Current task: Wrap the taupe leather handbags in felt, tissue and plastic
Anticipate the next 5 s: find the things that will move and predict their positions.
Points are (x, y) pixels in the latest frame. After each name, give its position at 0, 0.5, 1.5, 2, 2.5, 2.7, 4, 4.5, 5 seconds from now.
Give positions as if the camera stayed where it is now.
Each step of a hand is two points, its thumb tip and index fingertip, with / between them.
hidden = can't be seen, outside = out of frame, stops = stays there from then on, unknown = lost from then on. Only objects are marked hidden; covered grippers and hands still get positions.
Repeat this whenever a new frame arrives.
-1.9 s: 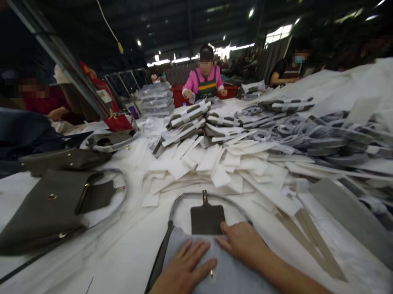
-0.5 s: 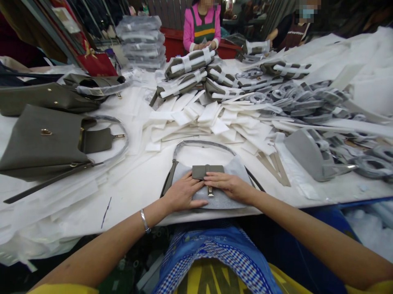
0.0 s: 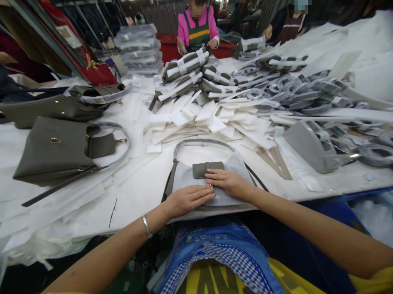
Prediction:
flat white foam pad: hidden hidden hidden (203, 196) (199, 182) (201, 184) hidden hidden (212, 183)
right hand: (218, 183)/(204, 182) (209, 186)/(209, 187) (257, 144)/(255, 135) (228, 188)/(210, 180) (219, 197)/(205, 183) (218, 192)/(205, 182) (339, 194)/(331, 189) outside unknown

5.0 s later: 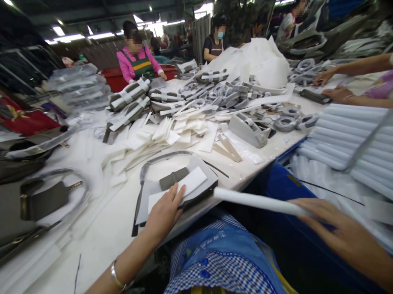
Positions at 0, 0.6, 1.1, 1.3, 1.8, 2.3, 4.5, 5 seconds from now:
flat white foam pad: (178, 190) (177, 189) (178, 192) (179, 191) (178, 191) (170, 193) (167, 189) (173, 196)
left hand: (176, 206)/(183, 188) (184, 208)/(182, 187) (176, 206)/(186, 189) (191, 201)/(190, 186) (186, 200)/(196, 185) (185, 200)/(187, 186) (180, 197)/(183, 183) (187, 204)/(191, 191)

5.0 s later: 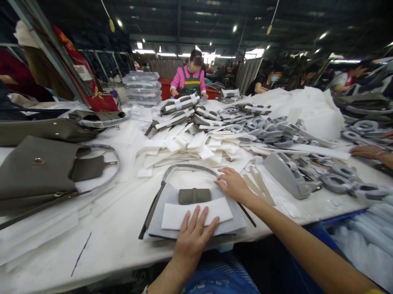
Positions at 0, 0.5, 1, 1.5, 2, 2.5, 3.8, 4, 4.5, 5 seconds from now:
narrow tissue paper strip: (220, 177) (212, 176) (209, 179) (205, 181) (215, 190) (221, 195) (227, 218) (228, 223) (231, 227) (232, 224)
left hand: (210, 231)/(218, 218) (204, 233)/(214, 221) (205, 233)/(213, 221) (210, 237)/(218, 226) (210, 235)/(219, 223) (210, 236)/(218, 222) (208, 228)/(217, 215) (206, 227)/(216, 215) (216, 233)/(225, 216) (219, 232)/(223, 219)
right hand: (216, 181)/(217, 181) (207, 180)/(209, 181) (209, 181)/(209, 179) (205, 183)/(208, 179) (214, 190)/(207, 182) (224, 196)/(211, 192) (234, 219)/(218, 216) (234, 225)/(220, 220) (234, 228)/(221, 222) (233, 231)/(223, 222)

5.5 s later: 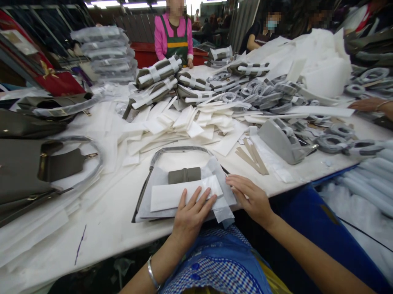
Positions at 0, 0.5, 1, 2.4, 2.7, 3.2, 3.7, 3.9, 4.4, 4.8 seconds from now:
narrow tissue paper strip: (219, 202) (220, 202) (219, 200) (213, 187) (215, 188) (215, 187) (215, 190) (214, 191) (216, 194) (209, 186)
right hand: (234, 189)/(225, 182) (243, 216)/(235, 211) (230, 212)/(221, 210) (211, 170)/(207, 169) (246, 200)/(237, 194) (236, 219)/(227, 217) (237, 232)/(220, 226) (230, 240)/(215, 235) (224, 213)/(214, 216) (210, 192)/(212, 193)

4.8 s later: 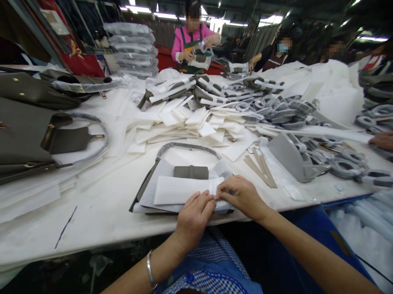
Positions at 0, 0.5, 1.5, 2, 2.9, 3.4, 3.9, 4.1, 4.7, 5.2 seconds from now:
narrow tissue paper strip: (217, 187) (220, 196) (221, 194) (221, 194) (223, 193) (220, 193) (215, 183) (214, 181) (217, 194) (220, 191)
piece of clear tape: hidden hidden hidden (352, 165) (294, 195) (243, 222) (215, 199) (213, 196) (214, 190) (217, 191)

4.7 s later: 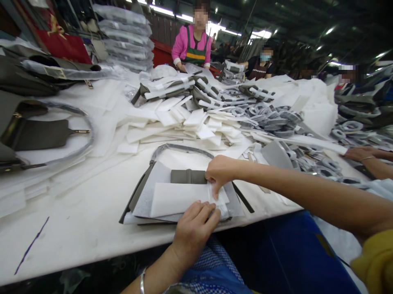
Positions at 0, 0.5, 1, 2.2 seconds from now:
piece of clear tape: (214, 197) (219, 199) (219, 201) (222, 202)
right hand: (213, 199)/(216, 184) (213, 178)/(208, 162) (226, 229)/(223, 225) (222, 218)/(221, 205)

